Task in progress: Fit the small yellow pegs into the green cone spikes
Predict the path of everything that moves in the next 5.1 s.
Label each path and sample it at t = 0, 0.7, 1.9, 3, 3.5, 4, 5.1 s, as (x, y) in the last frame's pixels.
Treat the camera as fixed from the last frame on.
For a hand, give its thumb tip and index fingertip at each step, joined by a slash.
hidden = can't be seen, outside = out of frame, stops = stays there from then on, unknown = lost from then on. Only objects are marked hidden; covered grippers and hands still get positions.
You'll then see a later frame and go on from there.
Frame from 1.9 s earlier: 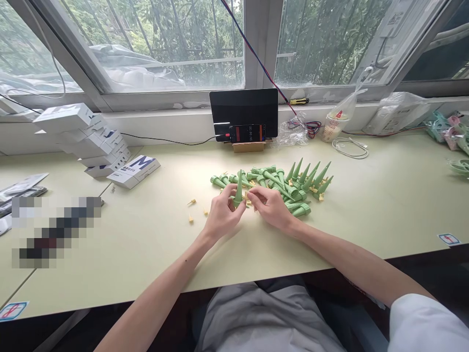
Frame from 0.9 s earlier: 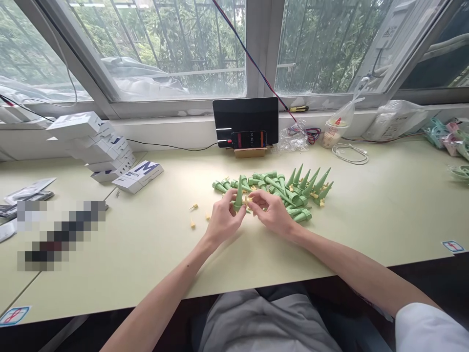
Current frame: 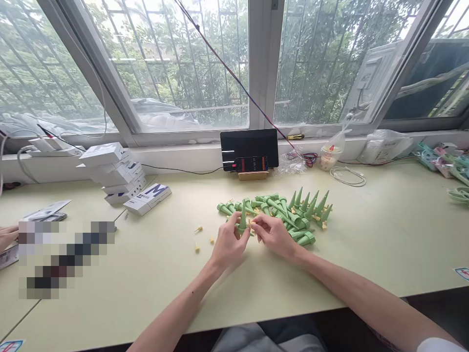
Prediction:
left hand: (250, 227)/(249, 221) (250, 229)/(249, 222) (254, 228)/(252, 223) (254, 226)/(252, 228) stops
right hand: (252, 225)/(253, 229) (253, 223)/(255, 232) (256, 221)/(263, 235) (253, 226)/(255, 231) (255, 225)/(258, 235) stops

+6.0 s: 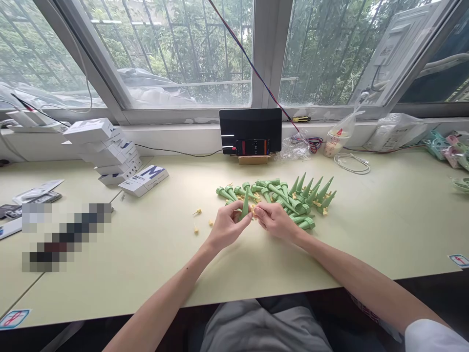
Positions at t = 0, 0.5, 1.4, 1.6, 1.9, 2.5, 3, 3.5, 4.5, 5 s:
green cone spike: (245, 205) (254, 215) (323, 211) (323, 210) (323, 209) (325, 207) stops
green cone spike: hidden (232, 207) (232, 207) (232, 207) (232, 207) (232, 207) (232, 207) (232, 207) (246, 200) (257, 204)
left hand: (254, 213)/(252, 214) (258, 220)/(258, 219) (260, 217)/(261, 220) (260, 219)/(261, 221) (260, 219)/(262, 222) (259, 221)/(262, 224) (259, 230)/(262, 236) (260, 228)/(262, 235) (236, 194)/(242, 202) (260, 212)/(255, 217)
right hand: (254, 208)/(260, 221) (254, 207)/(256, 213) (324, 203)/(326, 207) (324, 203)/(326, 207) (326, 203)/(326, 205) (316, 205)/(314, 203) (260, 190)/(258, 190) (258, 197)/(260, 198) (265, 187)/(267, 198) (265, 186)/(264, 192)

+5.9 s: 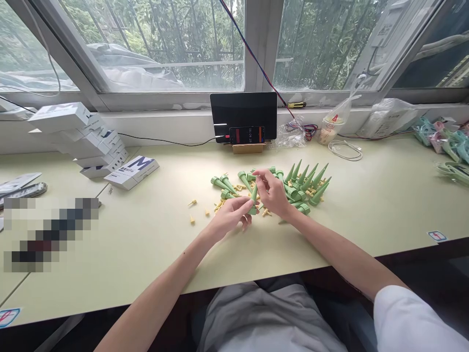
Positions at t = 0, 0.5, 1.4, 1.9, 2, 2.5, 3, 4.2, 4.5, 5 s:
green cone spike: (254, 197) (225, 175) (228, 177) (241, 188) stops
left hand: (258, 202)/(258, 213) (233, 183)/(232, 190) (233, 185)/(233, 192) (249, 196)/(247, 200) (249, 194)/(246, 200) (243, 188)/(246, 198) (247, 191)/(245, 199) stops
right hand: (258, 178)/(252, 177) (249, 180)/(246, 182) (256, 184)/(244, 180) (255, 193)/(247, 194) (255, 193)/(246, 196) (253, 193)/(246, 196) (252, 194)/(248, 194) (250, 196)/(247, 195) (248, 198)/(247, 190) (248, 199)/(247, 197)

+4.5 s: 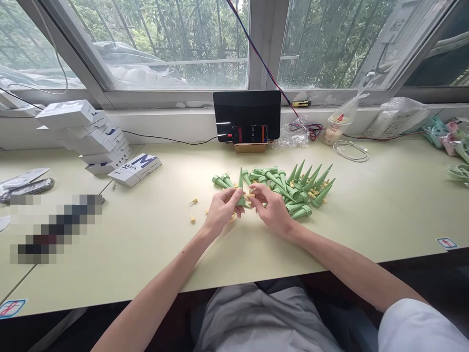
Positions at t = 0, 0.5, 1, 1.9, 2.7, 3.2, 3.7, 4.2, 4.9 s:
right hand: (249, 198)/(247, 190) (248, 199)/(247, 197) (249, 197)/(249, 204) (249, 197)/(252, 207) (246, 203)/(249, 201) (249, 199)/(257, 211) (251, 194)/(258, 210) (246, 200)/(254, 210) (250, 196)/(261, 207)

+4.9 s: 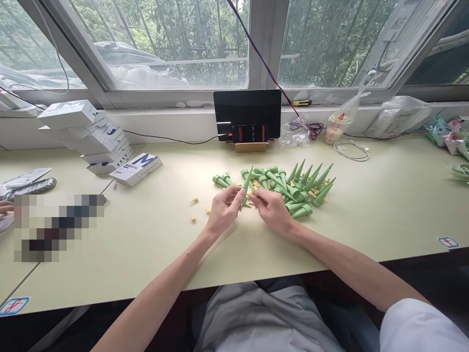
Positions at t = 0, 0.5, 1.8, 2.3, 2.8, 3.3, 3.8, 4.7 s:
left hand: (248, 191)/(247, 196) (249, 194)/(249, 194) (250, 193)/(248, 196) (250, 193)/(248, 197) (248, 194)/(243, 205) (250, 193)/(248, 199) (246, 195)/(240, 206) (247, 195)/(242, 206)

